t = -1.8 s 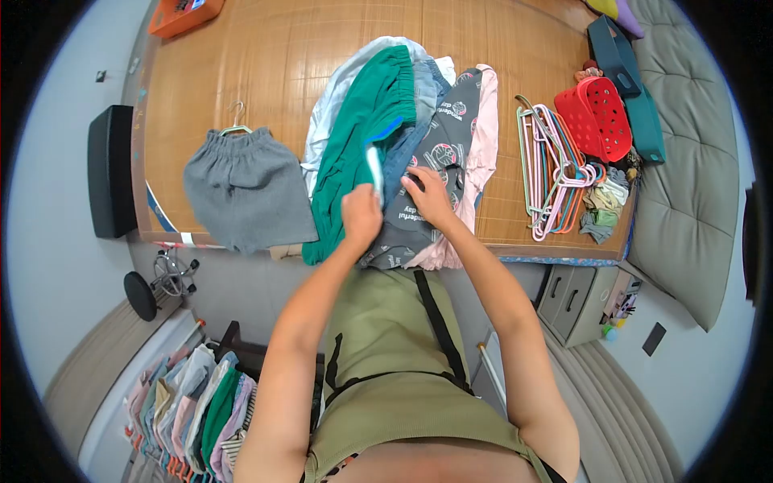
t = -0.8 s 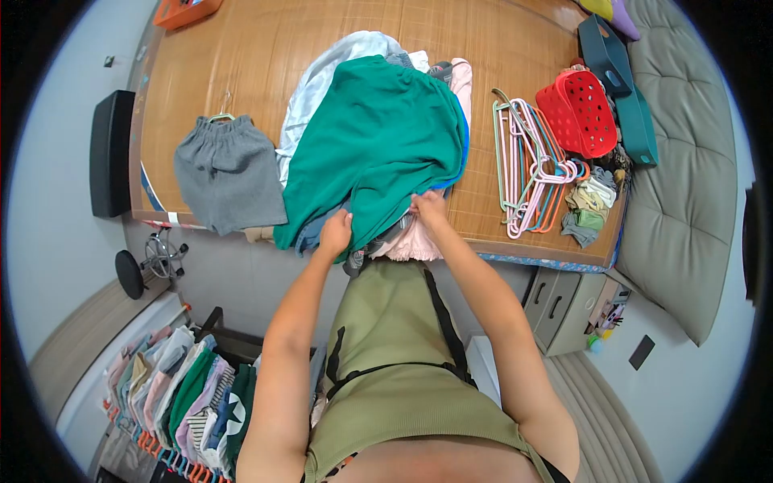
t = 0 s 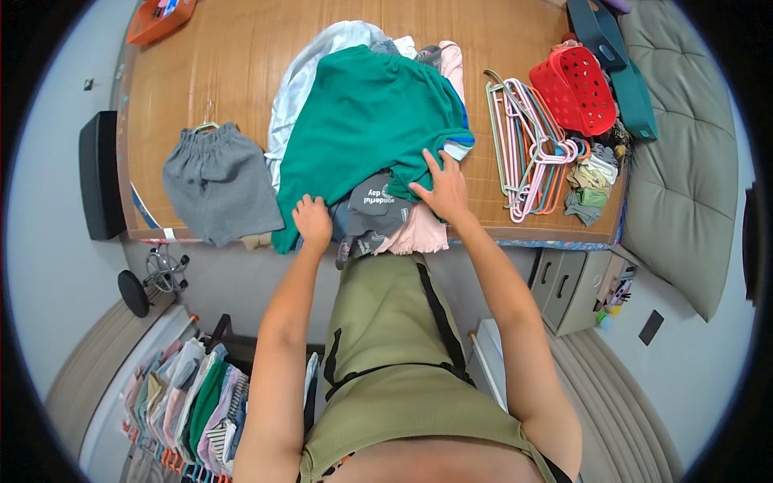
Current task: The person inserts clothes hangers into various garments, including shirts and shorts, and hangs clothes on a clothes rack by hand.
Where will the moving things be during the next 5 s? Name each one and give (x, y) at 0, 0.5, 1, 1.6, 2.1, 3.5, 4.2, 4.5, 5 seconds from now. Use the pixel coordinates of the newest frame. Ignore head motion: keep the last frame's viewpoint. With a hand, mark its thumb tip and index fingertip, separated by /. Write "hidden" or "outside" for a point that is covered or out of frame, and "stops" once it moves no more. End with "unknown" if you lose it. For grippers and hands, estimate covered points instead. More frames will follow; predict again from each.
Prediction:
green track pants: (368, 127) (400, 125) (404, 171) (405, 200) (402, 197) (452, 181) (430, 189) (424, 193) (445, 204)
pale green hanger: (493, 130) (493, 130) (493, 130) (493, 130) (493, 130) (513, 124) (471, 137) (473, 141) (444, 148)
left hand: (323, 208)/(318, 200) (407, 144)/(398, 144) (384, 210)/(374, 207) (385, 188)/(385, 178) (389, 161)/(385, 144) (517, 162)/(524, 146) (367, 150)/(358, 142) (365, 146)/(357, 141) (414, 165)/(408, 145)
right hand: (419, 183)/(431, 153) (448, 160)/(449, 147) (433, 166)/(432, 148) (424, 182)/(426, 176) (433, 171)/(428, 142) (516, 145)/(516, 140) (505, 132)/(499, 135) (501, 136)/(498, 138) (446, 139)/(447, 133)

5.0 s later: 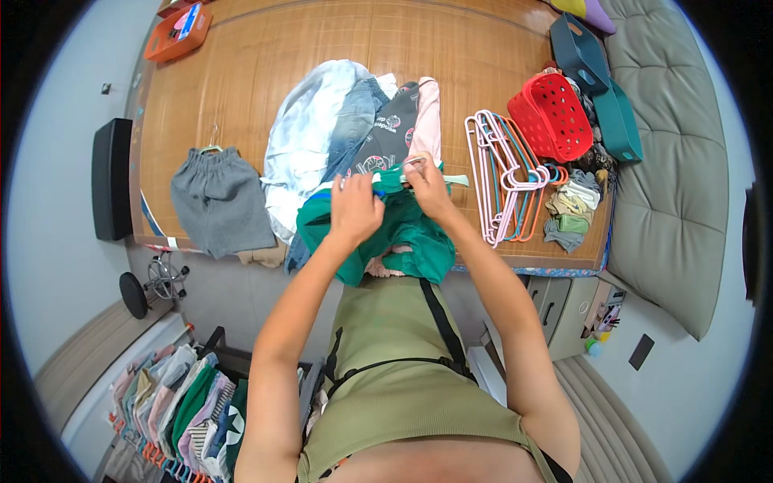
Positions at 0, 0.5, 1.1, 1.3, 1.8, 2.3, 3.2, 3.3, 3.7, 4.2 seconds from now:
green track pants: (396, 227) (384, 221) (382, 219) (382, 220) (370, 230) (353, 239) (247, 224) (226, 220) (207, 202) (217, 204)
pale green hanger: (405, 179) (401, 148) (375, 166) (381, 165) (369, 181) (360, 185) (226, 158) (212, 159) (206, 146) (208, 146)
left hand: (375, 194)/(369, 176) (342, 177)/(338, 169) (314, 187)/(313, 188) (316, 182)/(315, 178) (329, 193)/(325, 192) (307, 205)/(305, 195) (206, 245)/(200, 246) (188, 241)/(183, 244) (170, 215)/(164, 217) (221, 237)/(207, 233)
right hand: (403, 171)/(406, 164) (424, 183)/(421, 173) (457, 180)/(452, 166) (450, 179)/(451, 170) (412, 197)/(407, 186) (389, 200)/(390, 190) (239, 175)/(243, 169) (222, 174)/(226, 168) (210, 155)/(212, 147) (249, 189)/(256, 172)

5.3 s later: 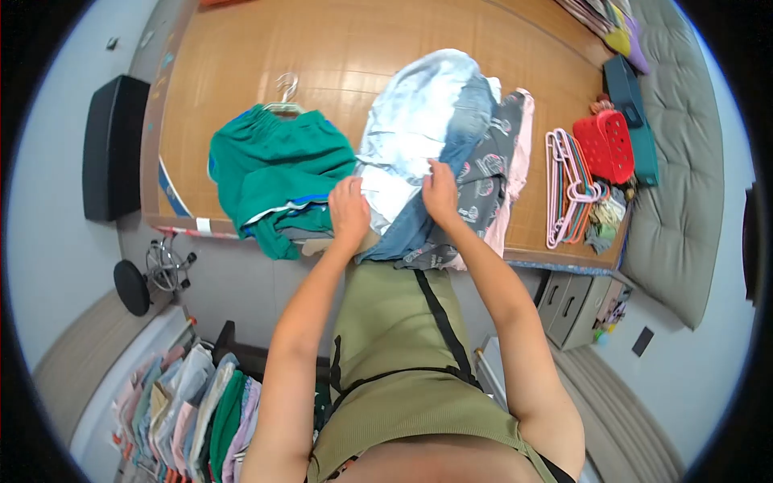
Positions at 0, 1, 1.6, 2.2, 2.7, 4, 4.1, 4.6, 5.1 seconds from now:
gray printed sweatshirt: (483, 181) (552, 186) (463, 165) (448, 157) (469, 163) (491, 173) (480, 176) (470, 186) (476, 188)
light pink garment: (515, 175) (515, 175) (515, 175) (515, 175) (528, 174) (523, 135) stops
left hand: (364, 197)/(360, 178) (535, 213)/(530, 193) (428, 177)/(405, 170) (424, 183)/(414, 179) (483, 213)/(472, 212) (438, 189)/(437, 166) (414, 206)/(412, 186) (443, 209)/(427, 209) (449, 222)/(449, 219)
right hand: (426, 178)/(430, 161) (559, 163)/(557, 158) (480, 178)/(480, 170) (458, 193)/(467, 187) (537, 164)/(535, 168) (520, 203)/(519, 198) (522, 213)/(519, 208) (496, 225)/(494, 219) (504, 223)/(504, 220)

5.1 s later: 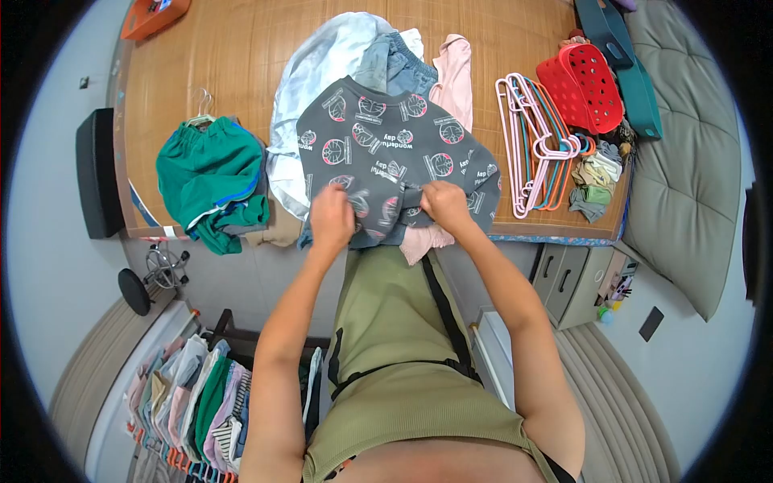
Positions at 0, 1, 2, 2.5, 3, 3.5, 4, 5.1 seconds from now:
gray printed sweatshirt: (389, 159) (389, 180) (399, 198) (425, 177) (425, 177) (425, 188) (407, 203) (389, 212)
pink plastic hanger: (525, 145) (525, 145) (525, 145) (530, 144) (537, 131) (488, 133) (437, 166) (391, 153)
left hand: (345, 205)/(342, 202) (367, 143)/(372, 124) (389, 182)/(383, 145) (525, 169)/(533, 155) (556, 150)/(537, 127) (429, 151)/(422, 137) (391, 169)/(382, 166) (369, 179)/(347, 178)
right hand: (426, 196)/(426, 192) (399, 146)/(396, 142) (411, 174)/(412, 150) (568, 154)/(576, 149) (555, 153)/(563, 150) (525, 140)/(519, 146) (448, 160)/(452, 163) (366, 152)/(379, 158)

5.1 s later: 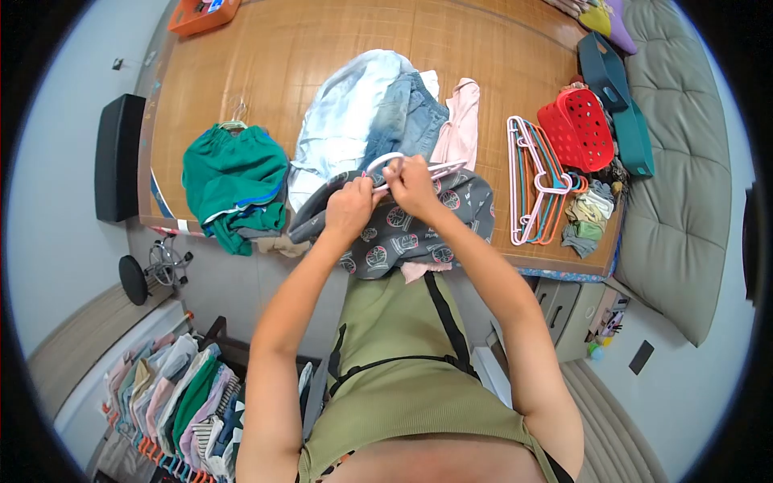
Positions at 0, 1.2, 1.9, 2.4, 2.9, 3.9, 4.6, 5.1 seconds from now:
gray printed sweatshirt: (396, 229) (393, 224) (396, 226) (399, 222) (396, 223) (383, 213) (243, 201) (237, 190)
pink plastic hanger: (405, 175) (390, 174) (393, 174) (393, 178) (364, 171) (395, 158) (225, 136) (225, 125)
left hand: (384, 194)/(366, 191) (349, 188)/(349, 174) (370, 175)/(362, 178) (364, 177)/(358, 180) (391, 177)/(385, 178) (337, 226)/(326, 214) (185, 215)/(174, 218) (188, 187)/(172, 176)
right hand: (385, 171)/(394, 177) (411, 175)/(428, 165) (437, 175)/(436, 170) (462, 168)/(465, 162) (404, 189)/(410, 179) (419, 167)/(421, 160) (233, 145)/(240, 141) (240, 127)/(243, 116)

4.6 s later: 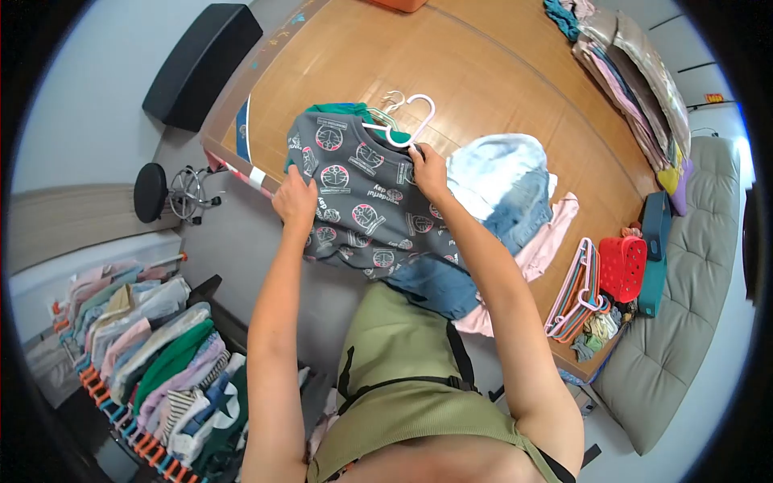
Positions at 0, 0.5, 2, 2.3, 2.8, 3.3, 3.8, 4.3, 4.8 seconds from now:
gray printed sweatshirt: (365, 199) (350, 181) (347, 176) (354, 183) stops
pink plastic hanger: (401, 133) (382, 115) stops
blue denim jeans: (513, 217) (513, 217) (513, 217) (513, 217) (501, 238) (497, 229) (494, 233) (506, 231) (530, 237)
light pink garment: (537, 250) (537, 250) (537, 250) (537, 250) (537, 250) (537, 250) (554, 268) (616, 280) (616, 280)
left hand: (311, 180)/(295, 175) (309, 147)/(298, 125) (367, 182)/(371, 170) (456, 239)/(461, 226) (481, 256)/(478, 250) (454, 228)/(447, 222) (483, 242)/(482, 236) (498, 218)/(491, 216) (533, 254)/(511, 247)
right hand: (411, 150)/(415, 149) (403, 130)/(409, 121) (401, 180)/(398, 172) (492, 231)/(498, 223) (494, 271)/(499, 265) (506, 262)/(508, 257) (517, 283)/(522, 281) (475, 280)/(483, 273) (573, 271)/(573, 266)

